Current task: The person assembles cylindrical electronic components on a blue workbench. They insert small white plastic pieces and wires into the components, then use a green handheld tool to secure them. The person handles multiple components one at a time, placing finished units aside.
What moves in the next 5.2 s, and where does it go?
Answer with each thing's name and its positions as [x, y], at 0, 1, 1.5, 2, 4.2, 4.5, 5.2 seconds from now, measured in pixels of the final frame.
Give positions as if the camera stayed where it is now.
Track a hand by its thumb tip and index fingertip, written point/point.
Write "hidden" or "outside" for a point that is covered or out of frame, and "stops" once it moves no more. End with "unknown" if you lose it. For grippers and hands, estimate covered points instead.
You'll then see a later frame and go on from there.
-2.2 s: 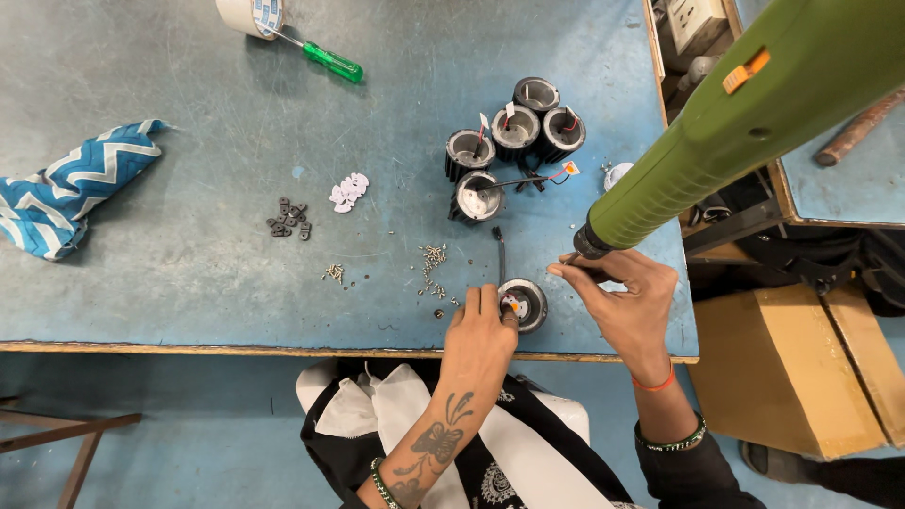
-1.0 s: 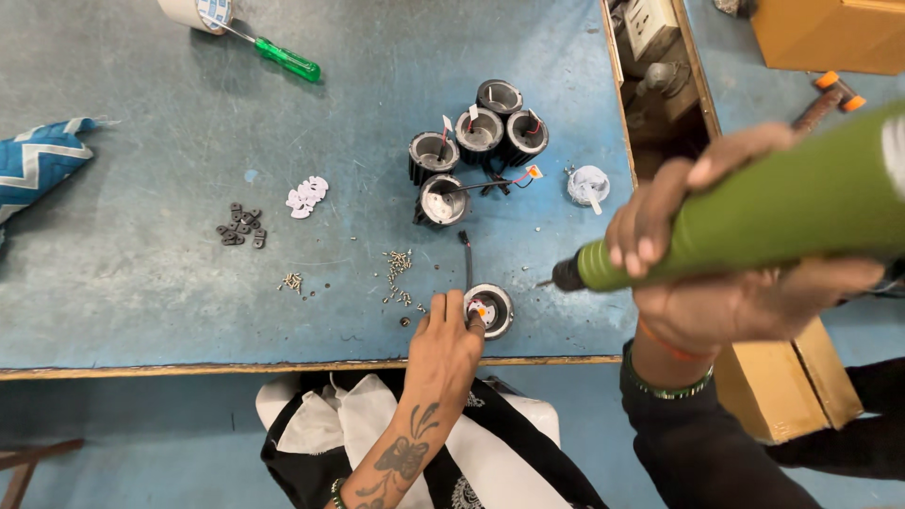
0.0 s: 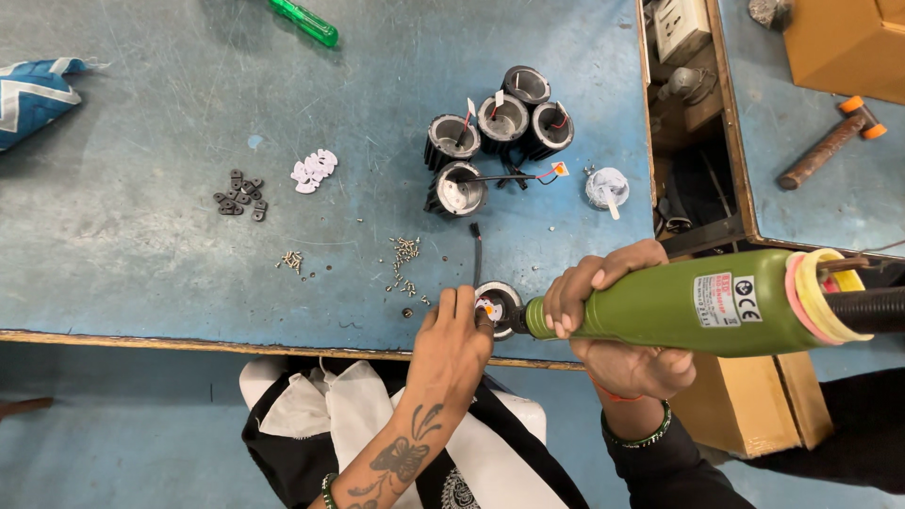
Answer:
green electric screwdriver: [686, 304] [643, 318] [659, 302] [790, 293] [664, 285] [766, 282] [787, 274]
left hand: [467, 346]/[472, 328] [474, 342]/[477, 332] [471, 338]/[473, 334] [468, 341]/[475, 313] [367, 250]/[369, 246] [391, 261]/[384, 257] [388, 278]/[392, 273]
right hand: [685, 355]/[607, 285] [637, 370]/[576, 292] [662, 352]/[590, 287] [847, 368]/[709, 267] [661, 354]/[618, 244] [767, 347]/[682, 261] [809, 354]/[672, 261]

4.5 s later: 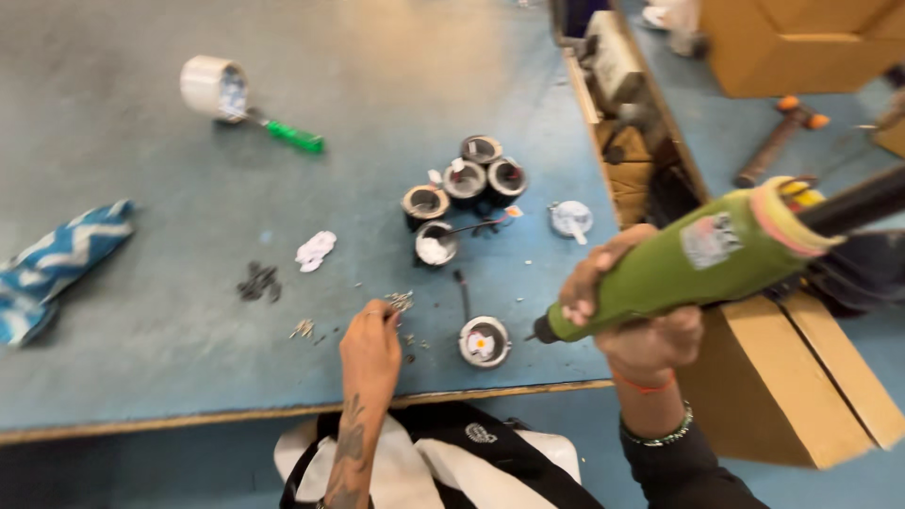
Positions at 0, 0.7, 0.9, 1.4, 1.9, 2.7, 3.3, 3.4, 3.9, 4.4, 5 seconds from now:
green electric screwdriver: [679, 264] [699, 259] [698, 253] [688, 252] [664, 255] [659, 260] [652, 247] [640, 250] [610, 266] [566, 254] [580, 256]
left hand: [395, 315]/[389, 312] [393, 330]/[397, 324] [392, 339]/[393, 326] [427, 357]/[411, 344] [433, 362]/[431, 343] [450, 360]/[443, 335] [510, 375]/[449, 331] [516, 373]/[453, 324] [513, 363]/[461, 322] [508, 363]/[467, 318] [506, 363]/[468, 318]
right hand: [688, 316]/[617, 262] [720, 314]/[611, 263] [716, 312]/[607, 260] [720, 307]/[604, 258] [709, 316]/[577, 271] [703, 328]/[567, 281] [657, 291]/[572, 259] [641, 292]/[565, 259] [602, 304]/[545, 268] [560, 299]/[510, 266] [572, 300]/[521, 263]

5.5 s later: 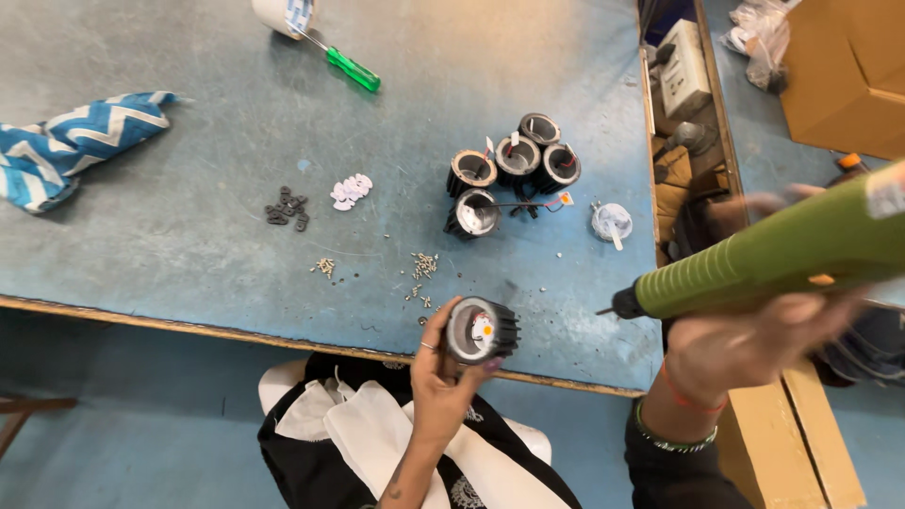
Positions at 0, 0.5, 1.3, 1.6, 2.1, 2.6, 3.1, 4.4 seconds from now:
green electric screwdriver: [778, 252] [751, 84] stops
black finned cylindrical lamp housing: [482, 331] [485, 334] [493, 340] [499, 339] [499, 339] [497, 337] [496, 322] [491, 326]
left hand: [499, 358]/[456, 296] [478, 354]/[465, 304] [500, 364]/[479, 313] [516, 359]/[486, 307] [502, 363]/[488, 314] [503, 361]/[509, 330] [510, 348]/[507, 317] [503, 346]/[506, 327]
right hand: [797, 331]/[745, 283] [487, 371]/[509, 296] [494, 336]/[494, 315] [507, 318]/[504, 309] [527, 361]/[515, 350] [546, 360]/[521, 350] [389, 238]/[377, 234] [516, 321]/[508, 315]

